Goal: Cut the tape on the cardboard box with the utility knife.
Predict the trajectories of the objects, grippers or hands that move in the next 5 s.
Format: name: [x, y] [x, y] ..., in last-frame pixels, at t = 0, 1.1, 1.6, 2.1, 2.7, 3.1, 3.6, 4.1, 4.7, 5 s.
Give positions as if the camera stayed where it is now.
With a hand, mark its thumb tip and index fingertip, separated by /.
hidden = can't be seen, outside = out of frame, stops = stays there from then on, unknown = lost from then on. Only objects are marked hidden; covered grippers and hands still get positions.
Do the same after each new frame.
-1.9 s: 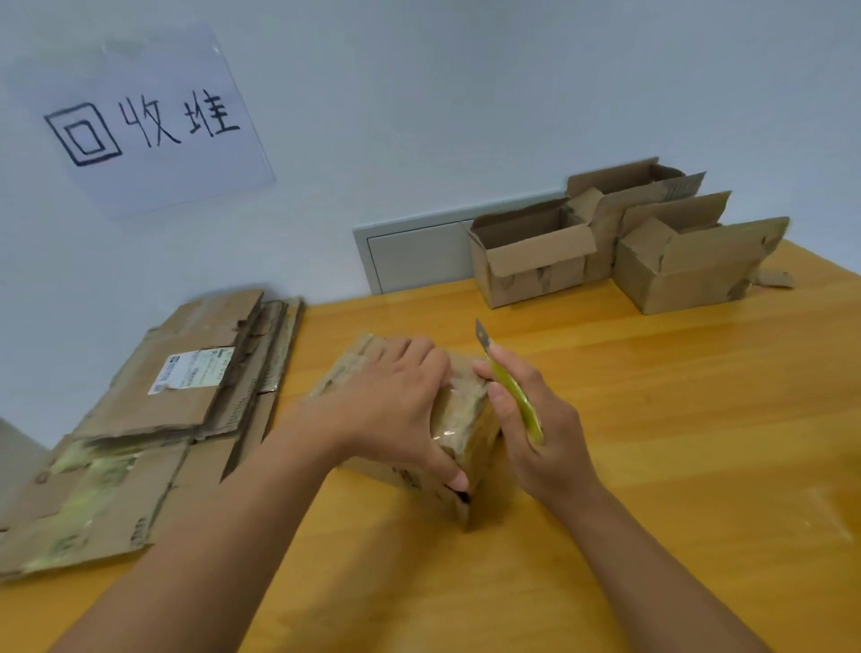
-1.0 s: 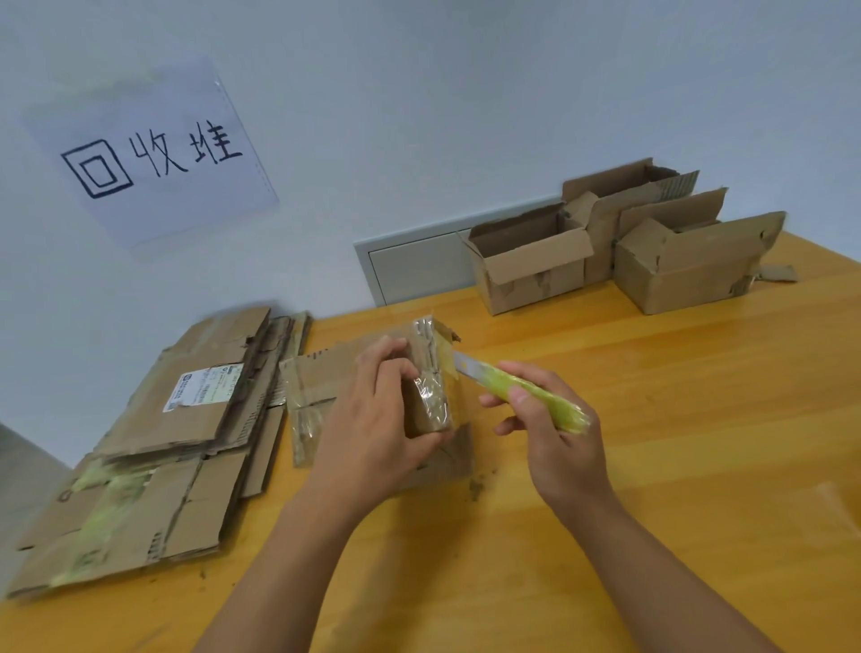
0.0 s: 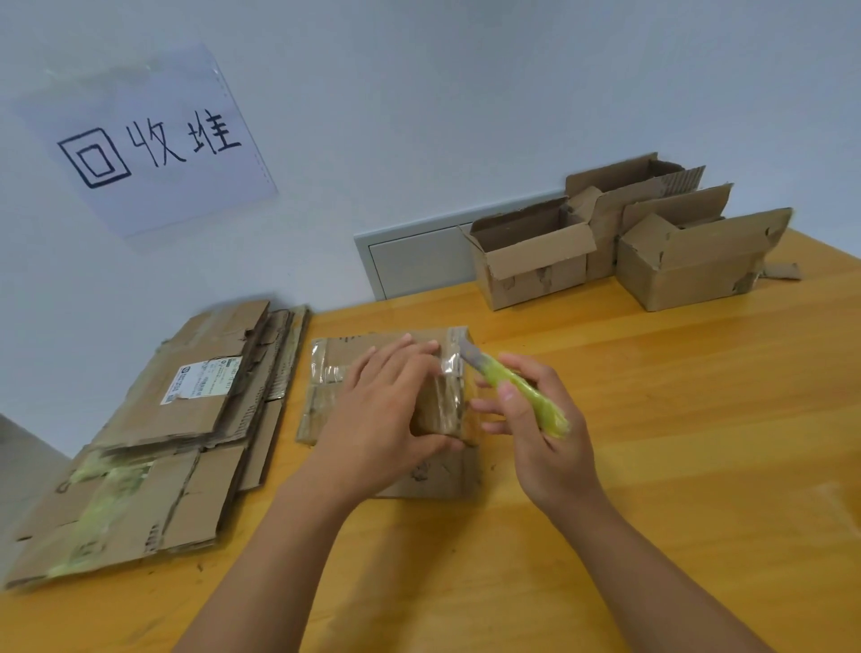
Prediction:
small taped cardboard box with white label: [390, 407] [393, 429] [396, 427] [395, 430] [395, 432] [408, 469] [398, 494] [409, 442] stops
yellow utility knife: [515, 388] [495, 395] [531, 388] [508, 396] [527, 381] [506, 386] [477, 421] [521, 381] [511, 409] [513, 410]
left hand: [466, 449]/[445, 378] [437, 406]/[444, 342] [439, 391]/[438, 354] [437, 395]/[439, 359] [433, 386]/[438, 360] [434, 450]/[456, 403] [439, 422]/[366, 366] [417, 439]/[456, 388] [465, 452]/[455, 392] [467, 447]/[453, 387]
right hand: [504, 384]/[495, 353] [482, 397]/[477, 361] [510, 391]/[510, 377] [502, 394]/[488, 395] [521, 377]/[508, 373] [487, 383]/[472, 356] [452, 431]/[445, 402] [506, 395]/[506, 358] [507, 407]/[494, 400] [515, 408]/[500, 409]

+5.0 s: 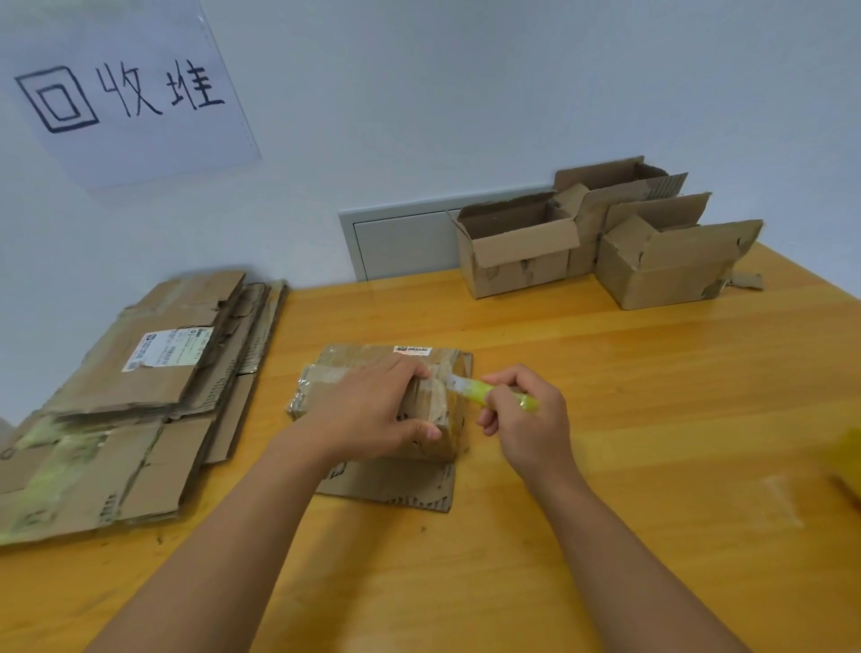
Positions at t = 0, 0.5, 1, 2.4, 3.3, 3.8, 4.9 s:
yellow utility knife: [492, 394] [492, 394] [491, 403] [478, 380] [478, 366] [491, 356] [480, 354]
left hand: [445, 428]/[434, 370] [444, 422]/[432, 363] [443, 413]/[428, 358] [425, 378]/[427, 339] [419, 362]/[432, 336] [418, 357]/[432, 337] [418, 369]/[404, 323]
right hand: [494, 393]/[480, 393] [491, 393]/[479, 387] [492, 399]/[477, 401] [455, 374]/[462, 364] [474, 347]/[463, 368] [493, 340]/[483, 352] [448, 345]/[457, 345]

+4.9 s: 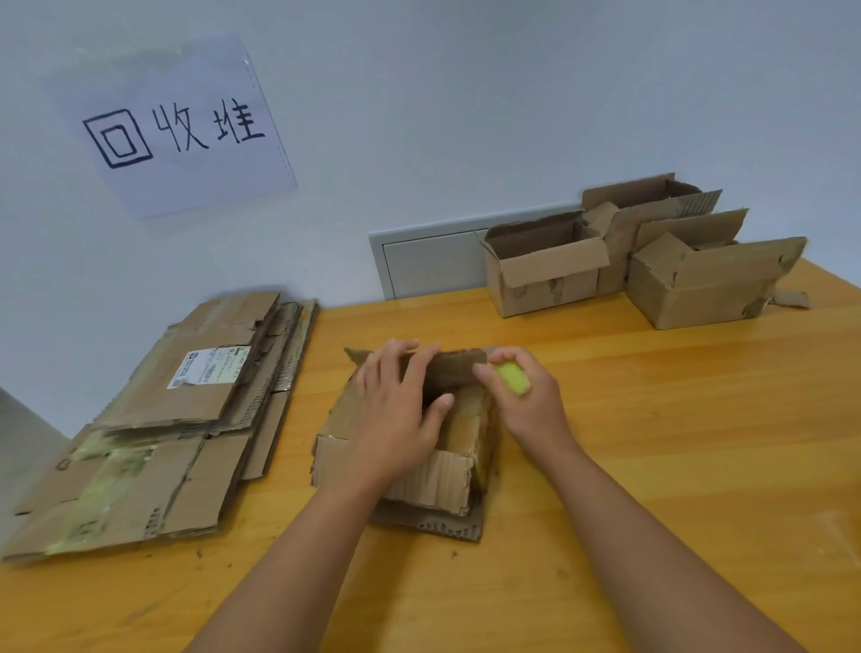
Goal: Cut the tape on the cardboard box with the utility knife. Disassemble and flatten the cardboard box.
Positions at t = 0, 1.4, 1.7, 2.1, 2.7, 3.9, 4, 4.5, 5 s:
small taped cardboard box with white label: [410, 438] [359, 417] [349, 416] [339, 426] [354, 427] [367, 493] [367, 491] [361, 492] [362, 499]
yellow utility knife: [511, 376] [501, 404] [514, 442] stops
left hand: [449, 391]/[435, 345] [287, 365]/[296, 345] [271, 373]/[256, 346] [267, 387]/[251, 345] [321, 458]/[327, 407] [390, 482]/[376, 430] [395, 488]/[375, 429] [420, 496]/[369, 433] [404, 519]/[369, 457]
right hand: [479, 367]/[487, 367] [497, 377]/[483, 379] [511, 443]/[511, 418] [390, 391]/[451, 325] [482, 324]/[440, 327] [378, 408]/[376, 380] [368, 410]/[365, 385] [370, 414]/[367, 389] [382, 434]/[382, 404]

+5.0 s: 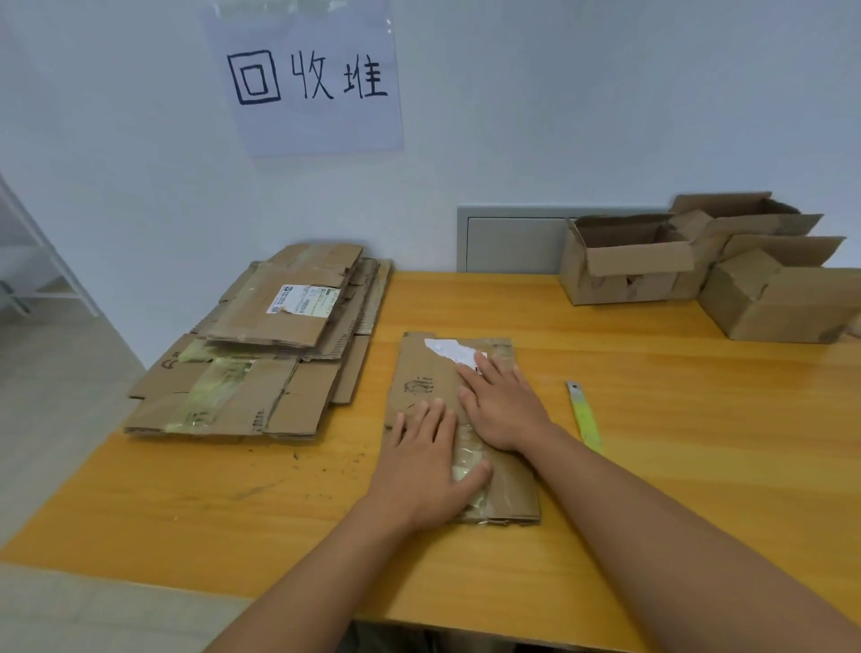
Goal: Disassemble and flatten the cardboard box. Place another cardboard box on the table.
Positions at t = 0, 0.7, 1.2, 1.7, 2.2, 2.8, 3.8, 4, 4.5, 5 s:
small taped cardboard box with white label: [460, 428] [457, 425] [458, 409] [389, 333] [296, 275] [297, 290] stops
narrow open brown cardboard box: [627, 261] [627, 261] [627, 261] [627, 261] [627, 261] [627, 261] [627, 261] [627, 261] [612, 265] [552, 298]
left hand: [486, 456]/[451, 401] [432, 458]/[407, 413] [420, 459]/[404, 403] [352, 392]/[346, 344] [248, 308]/[258, 279] [293, 326]/[283, 306] [554, 345]/[542, 328] [606, 321]/[602, 297] [608, 272]/[619, 240] [535, 312]/[554, 269]
right hand: [461, 385]/[459, 360] [478, 473]/[501, 430] [472, 496]/[502, 427] [416, 410]/[436, 348] [309, 323]/[324, 279] [302, 334]/[316, 307] [584, 341]/[579, 321] [644, 338]/[642, 321] [625, 349]/[629, 333] [620, 356]/[623, 346]

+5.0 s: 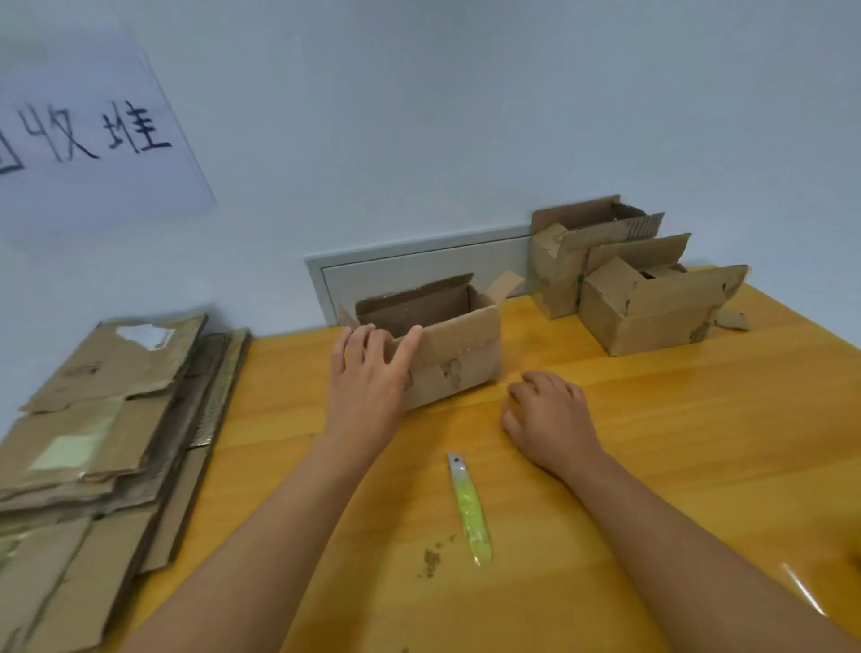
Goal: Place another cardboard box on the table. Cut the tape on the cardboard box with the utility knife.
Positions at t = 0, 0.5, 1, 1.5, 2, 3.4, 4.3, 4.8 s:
yellow utility knife: [470, 508] [458, 466] [444, 415] [452, 432] [460, 411] [369, 397] [350, 385] [336, 410]
narrow open brown cardboard box: [430, 345] [348, 440] [346, 437] [353, 454] [364, 450] [361, 485] [391, 501] [390, 510]
left hand: [400, 380]/[409, 328] [287, 540]/[287, 462] [252, 509]/[214, 444] [227, 545]/[200, 450] [220, 484]/[190, 418] [282, 505]/[277, 452] [284, 500]/[294, 467] [279, 511]/[293, 459]
right hand: [504, 408]/[508, 391] [440, 526]/[441, 516] [417, 468]/[452, 399] [404, 513]/[461, 417] [394, 517]/[459, 383] [335, 433]/[359, 378] [307, 406]/[313, 403] [308, 428]/[297, 412]

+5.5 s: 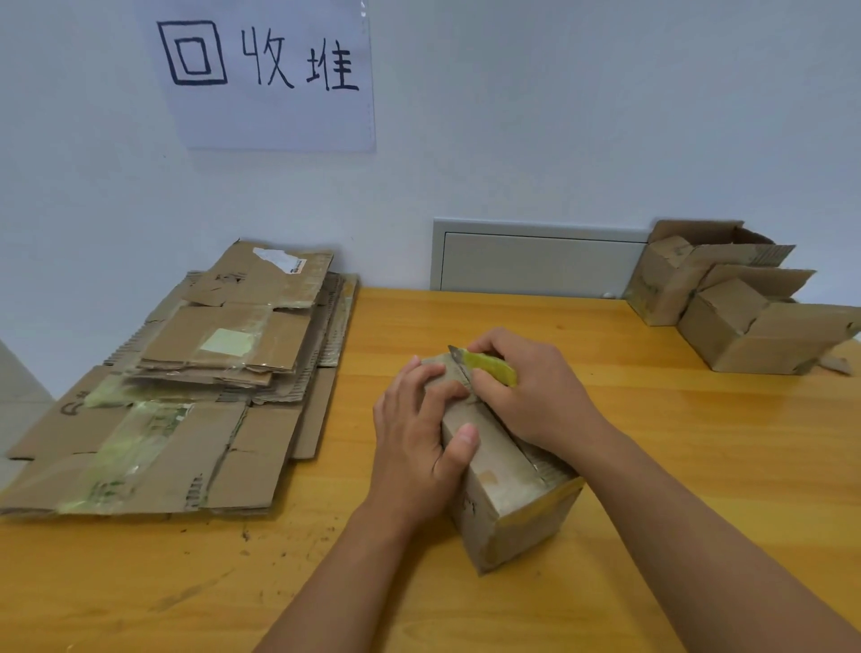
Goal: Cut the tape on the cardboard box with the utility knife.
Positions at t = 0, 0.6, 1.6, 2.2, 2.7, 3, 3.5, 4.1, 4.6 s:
yellow utility knife: [486, 365] [495, 341] [519, 378] [572, 416] [608, 446] [625, 474] [734, 461] [621, 407] [653, 401]
narrow open brown cardboard box: [500, 460] [498, 449] [499, 444] [500, 443] [503, 448] [504, 447] [512, 447] [523, 448] [500, 461]
left hand: [468, 417]/[463, 385] [490, 429]/[468, 383] [492, 427]/[464, 384] [490, 424]/[477, 394] [485, 421]/[475, 397] [483, 420]/[473, 398] [485, 421]/[476, 395] [576, 435]/[576, 377] [563, 433]/[554, 393]
right hand: [472, 370]/[468, 355] [473, 349]/[468, 351] [497, 378]/[491, 388] [547, 416]/[533, 427] [585, 443]/[568, 454] [610, 464]/[580, 463] [709, 452]/[697, 398] [563, 436]/[589, 359] [674, 396]/[652, 358]

